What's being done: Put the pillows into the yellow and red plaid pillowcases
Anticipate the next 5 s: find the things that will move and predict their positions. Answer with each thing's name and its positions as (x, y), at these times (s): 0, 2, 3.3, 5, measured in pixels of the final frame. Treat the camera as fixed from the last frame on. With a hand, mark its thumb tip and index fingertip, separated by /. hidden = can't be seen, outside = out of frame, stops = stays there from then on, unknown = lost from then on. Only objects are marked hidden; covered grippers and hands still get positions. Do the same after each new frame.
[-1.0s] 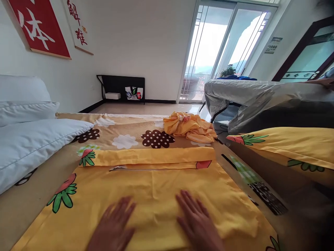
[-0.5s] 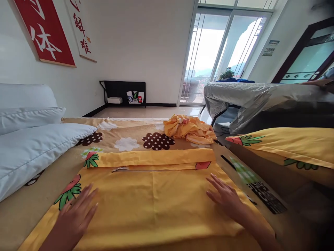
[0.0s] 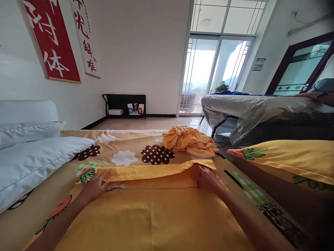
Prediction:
yellow pillowcase with carrot print: (151, 204) (150, 210) (151, 221) (151, 214)
left hand: (107, 180)/(107, 173) (69, 202)/(72, 193) (73, 250)/(81, 225) (100, 216)/(104, 201)
right hand: (197, 174)/(193, 168) (217, 191)/(215, 181) outside (186, 209)/(184, 193)

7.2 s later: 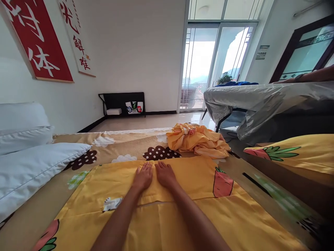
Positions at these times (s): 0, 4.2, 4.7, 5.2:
yellow pillowcase with carrot print: (157, 209) (160, 201) outside outside
white pillow: (29, 171) hidden hidden (225, 152)
right hand: (160, 168)/(157, 163) (153, 194)/(144, 184) (155, 186)/(140, 174) (184, 160)/(173, 147)

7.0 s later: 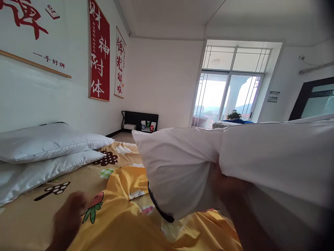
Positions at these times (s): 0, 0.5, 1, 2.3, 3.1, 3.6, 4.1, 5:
yellow pillowcase with carrot print: (141, 223) (141, 223) (141, 223) (141, 223) (141, 223) (123, 226) (122, 222) (130, 218)
white pillow: (235, 167) (226, 165) (226, 178) (222, 231) (240, 227) (228, 211) (223, 209) (213, 202)
right hand: (216, 162)/(217, 159) (206, 153)/(205, 156) (238, 148)/(247, 166) (166, 174)/(166, 165) (163, 249)/(160, 227) (189, 183)/(183, 179) (167, 188)/(163, 182) (157, 201)/(155, 189)

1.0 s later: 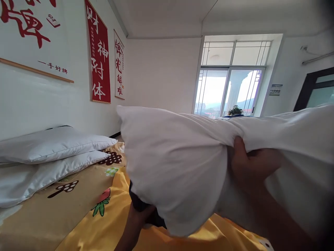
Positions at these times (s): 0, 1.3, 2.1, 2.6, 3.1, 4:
yellow pillowcase with carrot print: (117, 220) (117, 220) (117, 220) (130, 219) (130, 216) (137, 215)
white pillow: (224, 167) (224, 218) (240, 212) (228, 198) (224, 199) (216, 194)
left hand: (153, 203)/(146, 191) (150, 249)/(150, 235) unknown
right hand: (234, 139)/(243, 155) (169, 169)/(169, 161) (169, 235)/(165, 216) (191, 176)/(186, 172) (170, 183)/(167, 177) (162, 195)/(159, 185)

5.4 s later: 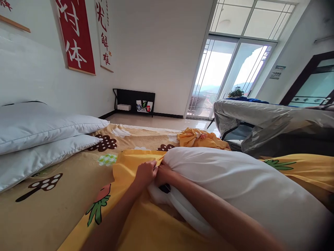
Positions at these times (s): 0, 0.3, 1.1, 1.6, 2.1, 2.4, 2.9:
yellow pillowcase with carrot print: (144, 216) (138, 216) (129, 209) (138, 217) (150, 228) (144, 235) (143, 223)
white pillow: (234, 191) (231, 193) (251, 197) (258, 200) (269, 207) (255, 201) (268, 203)
left hand: (156, 167)/(154, 169) (150, 170)/(152, 170) (167, 236)/(167, 224) unknown

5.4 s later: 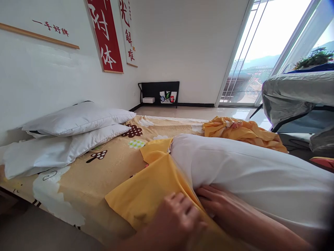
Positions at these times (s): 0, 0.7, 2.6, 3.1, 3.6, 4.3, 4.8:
yellow pillowcase with carrot print: (154, 188) (159, 195) (179, 193) (170, 204) (162, 199) (151, 194) (162, 153)
white pillow: hidden (246, 185) (295, 205) (295, 205) (292, 215) hidden hidden
left hand: (208, 234)/(198, 233) (183, 232)/(182, 235) unknown

